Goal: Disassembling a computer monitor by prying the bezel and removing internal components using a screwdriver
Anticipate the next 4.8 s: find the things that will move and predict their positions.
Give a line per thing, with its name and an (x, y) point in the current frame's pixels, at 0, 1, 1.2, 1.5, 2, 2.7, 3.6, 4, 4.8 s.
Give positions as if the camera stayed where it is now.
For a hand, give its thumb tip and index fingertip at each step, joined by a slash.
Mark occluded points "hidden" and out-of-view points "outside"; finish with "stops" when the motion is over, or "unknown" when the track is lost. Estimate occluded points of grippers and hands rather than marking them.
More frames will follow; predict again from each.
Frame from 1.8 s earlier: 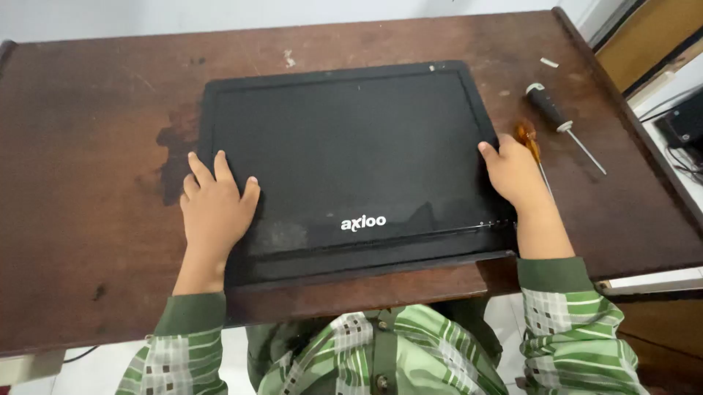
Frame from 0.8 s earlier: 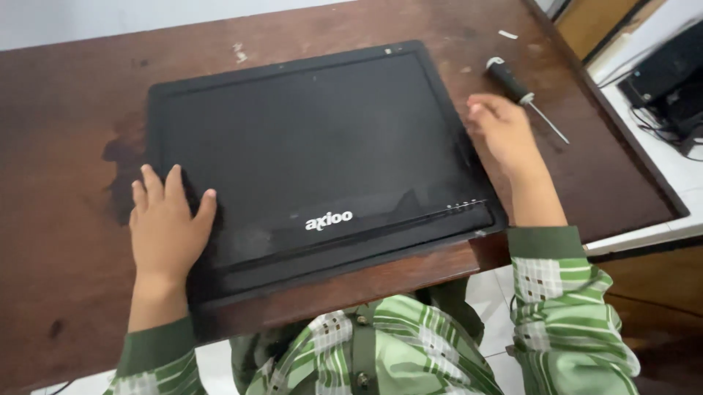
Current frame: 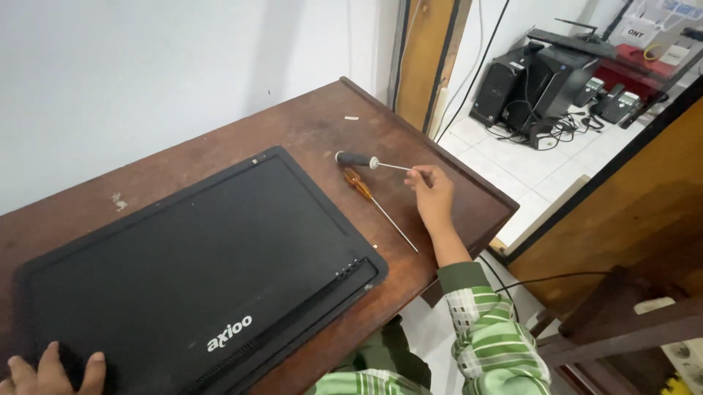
black-handled flathead screwdriver: (373, 162) (311, 244) (288, 249) (313, 242) (319, 249) (405, 297) (407, 307) (407, 308) (398, 312)
black Axioo monitor bezel: (230, 334) (230, 334) (230, 334) (230, 334) (230, 334) (220, 298) (218, 308) stops
left hand: (105, 369)/(76, 338) (99, 352)/(50, 337) (100, 350)/(52, 338) (99, 354)/(53, 345) (262, 343)/(248, 311) (309, 293)/(288, 277) (308, 307)/(288, 292) (305, 308)/(288, 293) (300, 313)/(291, 295)
right hand: (413, 171)/(413, 172) (324, 191)/(336, 198) (280, 206)/(286, 203) (291, 259)/(295, 248) (316, 273)/(309, 234) (418, 319)/(402, 289) (422, 330)/(406, 304) (421, 330)/(406, 305) (412, 333)/(399, 309)

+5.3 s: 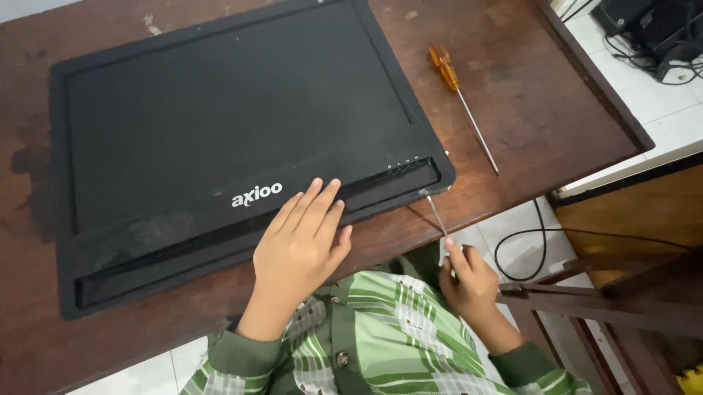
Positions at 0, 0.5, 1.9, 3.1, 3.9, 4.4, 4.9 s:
black-handled flathead screwdriver: (448, 242) (436, 253) (452, 237) (384, 265) (369, 263) stops
black Axioo monitor bezel: (256, 195) (250, 205) (260, 185) (252, 178) (235, 184) (242, 183) (249, 181)
monitor body with LCD panel: (238, 135) (241, 141) (245, 124) stops
left hand: (348, 226)/(339, 204) (346, 237)/(339, 216) (199, 276)/(171, 271) (269, 266)/(249, 275) (268, 266)/(246, 278) (269, 268)/(243, 280) (254, 289)/(229, 274)
right hand: (450, 260)/(448, 240) (430, 268)/(436, 250) (448, 260)/(453, 224) (407, 295)/(385, 264) (390, 290)/(368, 258) stops

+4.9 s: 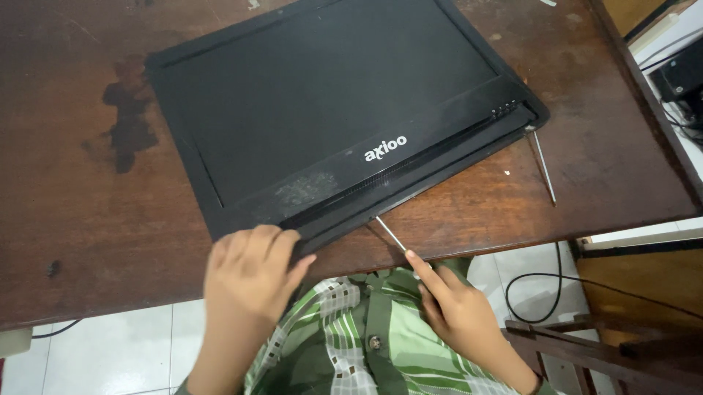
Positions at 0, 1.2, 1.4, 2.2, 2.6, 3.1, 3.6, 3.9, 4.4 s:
black-handled flathead screwdriver: (414, 261) (416, 256) (413, 256) (415, 259) (467, 248) (513, 226) (503, 236) (493, 235) (492, 237)
black Axioo monitor bezel: (386, 148) (381, 146) (380, 146) (380, 146) (387, 147) (363, 155) (357, 168) (360, 162) (362, 157)
monitor body with LCD panel: (339, 100) (333, 99) (333, 100) (334, 100) (349, 96) (340, 104) (330, 118) stops
left hand: (311, 259)/(292, 239) (256, 271)/(231, 261) (253, 271)/(230, 259) (270, 250)/(288, 240) (286, 252)/(303, 232) (256, 254)/(274, 243) (232, 270)/(258, 257) (226, 269)/(252, 252) (220, 262)/(245, 245)
right hand: (426, 291)/(414, 255) (424, 284)/(413, 243) (421, 280)/(410, 243) (423, 285)/(412, 241) (472, 277)/(464, 228) (515, 254)/(511, 209) (505, 265)/(501, 222) (491, 259)/(495, 220) (489, 261)/(493, 222)

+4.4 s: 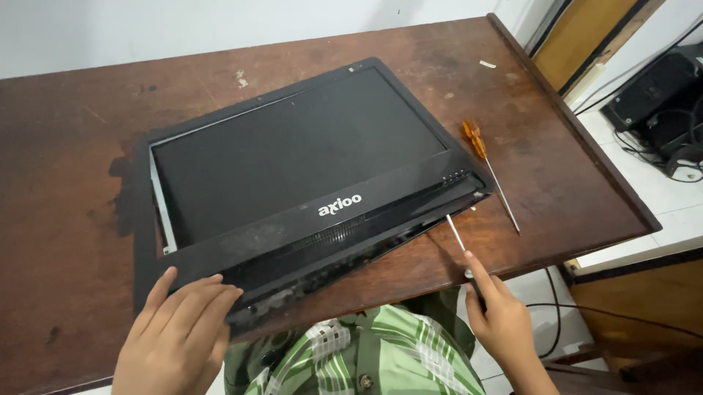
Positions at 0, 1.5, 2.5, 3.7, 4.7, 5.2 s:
black-handled flathead screwdriver: (469, 269) (469, 274) (479, 280) (504, 286) (518, 285) (556, 248)
black Axioo monitor bezel: (339, 205) (339, 211) (336, 215) (324, 228) (312, 213) (327, 196)
left hand: (214, 311)/(237, 293) (231, 333)/(237, 316) (399, 229)/(420, 227) (394, 245)/(406, 262) (416, 228)/(413, 243) (462, 242)/(453, 240)
right hand: (470, 292)/(468, 255) (471, 297)/(470, 262) (483, 302)/(480, 266) (506, 308)/(503, 274) (507, 299)/(524, 277) (550, 264)/(562, 243)

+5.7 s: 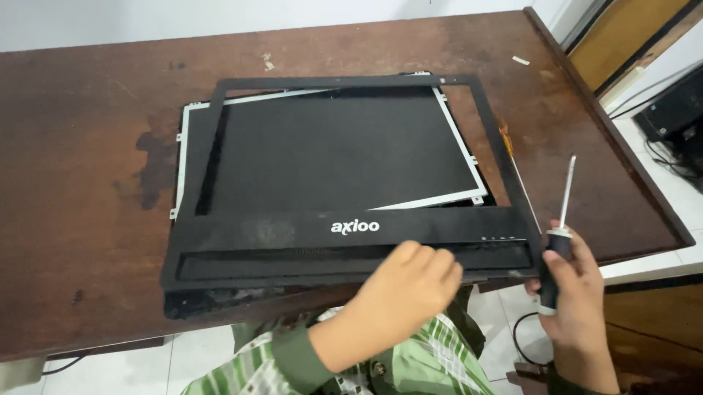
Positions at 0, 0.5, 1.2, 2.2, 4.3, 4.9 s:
black-handled flathead screwdriver: (560, 235) (554, 218) (550, 196) (538, 241) (560, 177) (560, 177)
black Axioo monitor bezel: (355, 227) (354, 221) (348, 230) (338, 260) (339, 269) (358, 260)
left hand: (428, 273)/(435, 284) (200, 221)/(169, 200) (184, 265)/(160, 238) (164, 274)/(159, 254) (174, 294)/(163, 249) (186, 275)/(170, 244)
right hand: (547, 251)/(549, 227) (528, 234)/(549, 208) (524, 205)/(551, 184) (518, 259)/(538, 231) (545, 228)/(548, 203) (500, 247)/(507, 216)

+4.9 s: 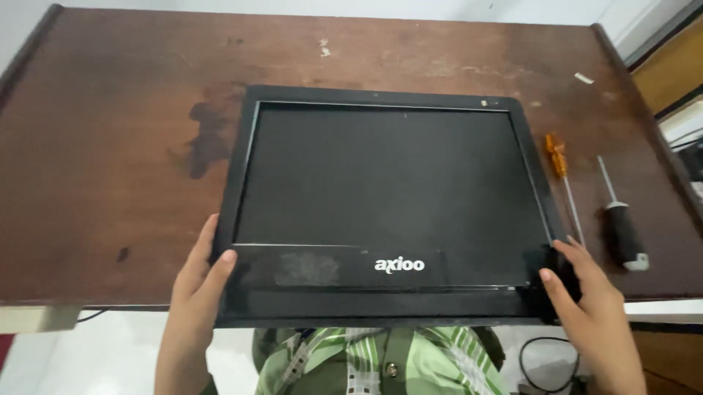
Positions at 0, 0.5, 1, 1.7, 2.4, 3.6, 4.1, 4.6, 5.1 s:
black Axioo monitor bezel: (399, 264) (402, 268) (320, 245) (122, 121) (160, 121) (170, 125) stops
left hand: (229, 255)/(215, 222) (219, 255)/(207, 220) (88, 311)/(115, 272) outside (19, 197)/(21, 197) (12, 200)/(33, 200) (33, 202)/(31, 196) (18, 204)/(25, 194) (5, 208)/outside
right hand: (546, 272)/(556, 241) (587, 276)/(587, 248) (550, 170)/(532, 147) (426, 147)/(429, 136) (420, 155)/(415, 146) (417, 167)/(410, 152) stops

